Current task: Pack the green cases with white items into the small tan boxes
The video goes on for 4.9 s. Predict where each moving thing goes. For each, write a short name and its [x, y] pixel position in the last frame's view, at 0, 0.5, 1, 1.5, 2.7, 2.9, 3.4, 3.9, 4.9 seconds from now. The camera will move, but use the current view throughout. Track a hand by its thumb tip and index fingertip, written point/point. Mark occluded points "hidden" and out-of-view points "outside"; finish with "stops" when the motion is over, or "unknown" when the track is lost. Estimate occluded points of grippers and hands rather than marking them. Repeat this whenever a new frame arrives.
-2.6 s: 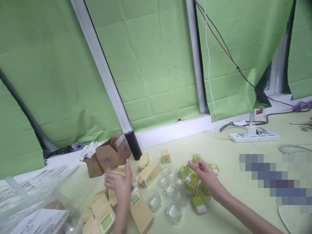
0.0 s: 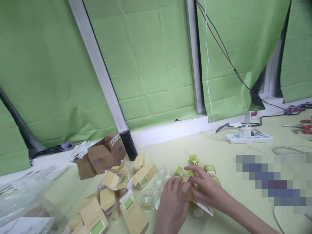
small tan box: [191, 194] [175, 173] [163, 172] [124, 167] [120, 174] stops
green case with loop: hidden hidden hidden [193, 164] [229, 192] [226, 186] [192, 191] [180, 182] [167, 187]
white rounded item: hidden hidden hidden hidden hidden hidden [194, 201] [179, 189] [172, 192]
left hand: [181, 199]/[188, 183] [173, 169]/[178, 170] [161, 166]/[171, 170] [127, 158]/[121, 164] [173, 152]/[170, 149] [186, 157]/[181, 148] [195, 189]/[196, 186] [175, 176]/[179, 179] [169, 182]/[172, 188]
right hand: [190, 186]/[191, 190] [189, 183]/[180, 174] [178, 174]/[171, 170] [187, 155]/[185, 160] [223, 180]/[226, 186] [224, 175]/[229, 183] [305, 161]/[304, 173] unknown

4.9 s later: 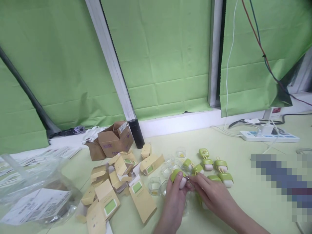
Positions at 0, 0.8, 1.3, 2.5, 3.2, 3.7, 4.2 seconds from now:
green case with loop: [178, 177] [183, 176] [180, 170] [198, 177] [196, 177] [177, 181] [172, 218]
small red-handled screwdriver: [190, 180] [194, 183] [190, 175] [203, 180] [204, 181] [192, 176] [208, 183]
white rounded item: [182, 183] [185, 182] [180, 174] hidden hidden [186, 187] [186, 187]
left hand: [181, 172]/[183, 178] [185, 174]/[186, 179] [189, 177]/[179, 165] [198, 183]/[192, 175] [196, 182]/[186, 165] [177, 183]/[173, 171] [169, 228]/[174, 212]
right hand: [195, 184]/[190, 186] [202, 183]/[185, 171] [196, 175]/[184, 166] [195, 182]/[204, 186] [193, 181]/[202, 189] [193, 179]/[187, 177] [204, 188]/[207, 187]

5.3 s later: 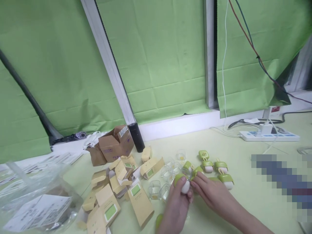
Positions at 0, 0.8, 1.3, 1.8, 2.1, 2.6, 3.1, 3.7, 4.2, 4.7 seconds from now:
green case with loop: [160, 222] [160, 222] [160, 222] [160, 222] [160, 222] [160, 222] [169, 220] hidden hidden hidden
green case with loop: [181, 182] [173, 179] [179, 198] [189, 183] [189, 190] [165, 184] [157, 228] [159, 217] stops
green case with loop: [198, 183] [198, 183] [198, 183] [198, 183] [198, 183] [198, 183] [197, 184] [187, 178] [189, 190] [175, 179]
small red-handled screwdriver: [192, 183] [184, 181] [193, 173] [201, 189] [201, 191] [187, 196] [203, 177] [195, 173] [206, 197] [191, 178]
white rounded item: [185, 187] [177, 184] hidden hidden hidden hidden [183, 209] stops
white rounded item: hidden hidden hidden hidden hidden hidden hidden [186, 186] [190, 197] [179, 184]
left hand: [184, 178]/[185, 182] [184, 186]/[177, 176] [187, 202]/[180, 190] [187, 178]/[183, 174] [192, 184]/[183, 171] [171, 184]/[166, 178] outside/[161, 220] [181, 170]/[188, 174] [199, 196]/[187, 181] [179, 176]/[177, 175]
right hand: [195, 184]/[195, 188] [192, 187]/[178, 175] [194, 178]/[190, 177] [187, 186]/[199, 200] [189, 194]/[199, 198] [189, 205]/[185, 205] [199, 176]/[203, 181] [193, 186]/[187, 168] [206, 207]/[187, 186] [197, 181]/[193, 186]

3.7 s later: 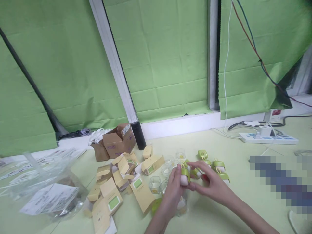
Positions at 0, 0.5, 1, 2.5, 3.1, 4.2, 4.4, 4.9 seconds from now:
green case with loop: [185, 174] [187, 184] [174, 174] [165, 173] [179, 167] [184, 172] [177, 167] [174, 186]
small red-handled screwdriver: [193, 169] [202, 191] [189, 174] [183, 166] hidden [199, 175] [200, 166] [171, 174]
white rounded item: [184, 181] [187, 190] [178, 179] [167, 178] hidden hidden hidden [165, 188]
left hand: [180, 166]/[187, 170] [195, 190]/[185, 177] [178, 172]/[176, 171] [174, 177]/[168, 164] [175, 163]/[177, 157] [189, 180]/[181, 166] [179, 175]/[172, 163] unknown
right hand: [191, 181]/[186, 165] [201, 200]/[185, 181] [194, 176]/[190, 181] [181, 168]/[176, 162] [184, 170]/[183, 172] [187, 175]/[189, 178] [190, 167]/[189, 168] [171, 179]/[169, 181]

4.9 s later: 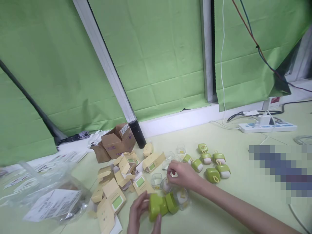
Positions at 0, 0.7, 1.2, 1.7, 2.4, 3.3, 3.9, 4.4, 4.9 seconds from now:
green case with loop: [172, 203] [167, 189] hidden hidden [167, 188] stops
green case with loop: [174, 184] [172, 210] [173, 213] [175, 216] stops
green case with loop: [197, 165] [195, 164] [184, 174] [177, 173] [181, 174] [165, 168] [181, 167] [183, 167] [177, 167]
small red-handled screwdriver: [172, 171] [186, 170] [199, 168] [189, 173] hidden [188, 156] [192, 170] [194, 171] [196, 164]
white rounded item: [166, 185] [162, 176] stops
white rounded item: [199, 168] [193, 174] [187, 180] [181, 178] [184, 179] [185, 160] hidden hidden hidden
right hand: [172, 176]/[170, 178] [197, 167]/[199, 162] [194, 177]/[186, 169] [195, 175]/[192, 179] [202, 177]/[183, 167] [186, 165]/[187, 161] [181, 171]/[187, 178] [185, 174]/[188, 175] [185, 164]/[185, 167]

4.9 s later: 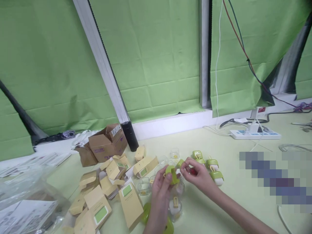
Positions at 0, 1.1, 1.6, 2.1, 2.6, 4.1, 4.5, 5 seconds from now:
green case with loop: [147, 212] hidden [145, 200] stops
green case with loop: [172, 174] hidden [153, 216] [153, 216] [153, 216] [153, 216] [153, 216] hidden
green case with loop: hidden hidden hidden [194, 161] [182, 182] [163, 165] [166, 169] [175, 172]
small red-handled screwdriver: [192, 170] hidden hidden hidden [192, 179] [178, 158] [175, 163] hidden
right hand: [180, 171]/[180, 174] [199, 164]/[199, 162] [200, 161]/[200, 158] [193, 164]/[194, 159] [187, 181]/[185, 177] [166, 164]/[169, 163] [167, 164]/[167, 164] [177, 176]/[178, 180]

